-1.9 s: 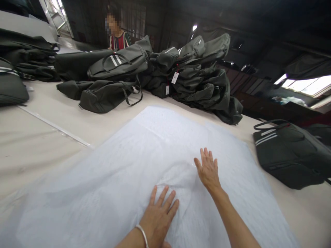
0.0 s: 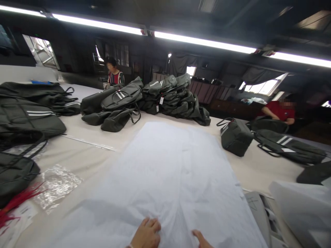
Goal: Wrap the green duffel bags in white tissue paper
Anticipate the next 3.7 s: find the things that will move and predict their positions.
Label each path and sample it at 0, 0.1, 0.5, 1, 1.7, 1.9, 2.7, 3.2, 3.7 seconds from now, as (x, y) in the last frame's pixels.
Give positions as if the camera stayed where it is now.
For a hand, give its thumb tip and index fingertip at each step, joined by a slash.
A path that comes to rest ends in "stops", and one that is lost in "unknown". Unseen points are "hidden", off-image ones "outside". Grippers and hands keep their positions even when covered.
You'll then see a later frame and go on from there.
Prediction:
white tissue paper sheet: (153, 186) (153, 185) (148, 189) (152, 185) (153, 187) (154, 186) (159, 185) (160, 184) (161, 185)
left hand: (159, 245)/(160, 243) (157, 234)/(159, 227) outside/(163, 230) outside/(150, 240) outside (174, 235)/(170, 220) (159, 217)/(156, 188) (167, 219)/(163, 188) (176, 226)/(174, 203)

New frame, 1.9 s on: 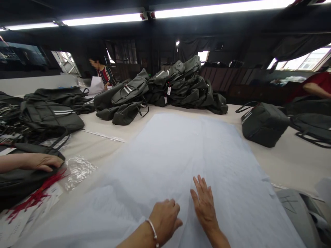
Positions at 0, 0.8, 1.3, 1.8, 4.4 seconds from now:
white tissue paper sheet: (160, 176) (166, 175) (168, 174) (168, 175) (160, 179)
left hand: (182, 227)/(178, 211) (167, 207)/(164, 178) (175, 209)/(170, 178) (185, 217)/(183, 194) (188, 228)/(187, 193)
right hand: (193, 191)/(194, 179) (185, 191)/(190, 178) (183, 191)/(189, 178) (213, 185)/(212, 177) unknown

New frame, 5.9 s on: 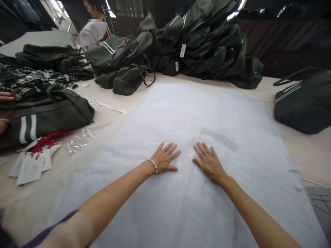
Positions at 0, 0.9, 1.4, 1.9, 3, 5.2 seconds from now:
white tissue paper sheet: (158, 152) (158, 152) (158, 162) (154, 162) (158, 162) (158, 162)
left hand: (178, 171)/(180, 152) outside outside outside outside/(170, 242) outside/(165, 238)

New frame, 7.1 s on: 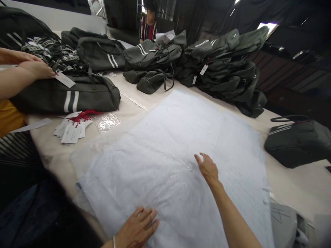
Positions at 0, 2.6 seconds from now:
left hand: outside/(159, 224) (148, 236)/(159, 224)
right hand: (195, 157)/(199, 156) (224, 243)/outside

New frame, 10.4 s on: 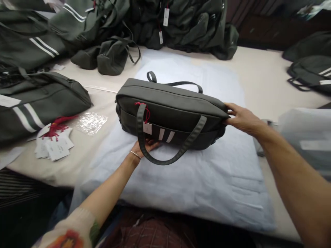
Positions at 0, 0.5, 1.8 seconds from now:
green duffel bag with white stripes: (171, 116) (165, 117) (166, 128)
left hand: (145, 131)/(150, 132) (143, 130)/(149, 130) (161, 60)/(166, 50)

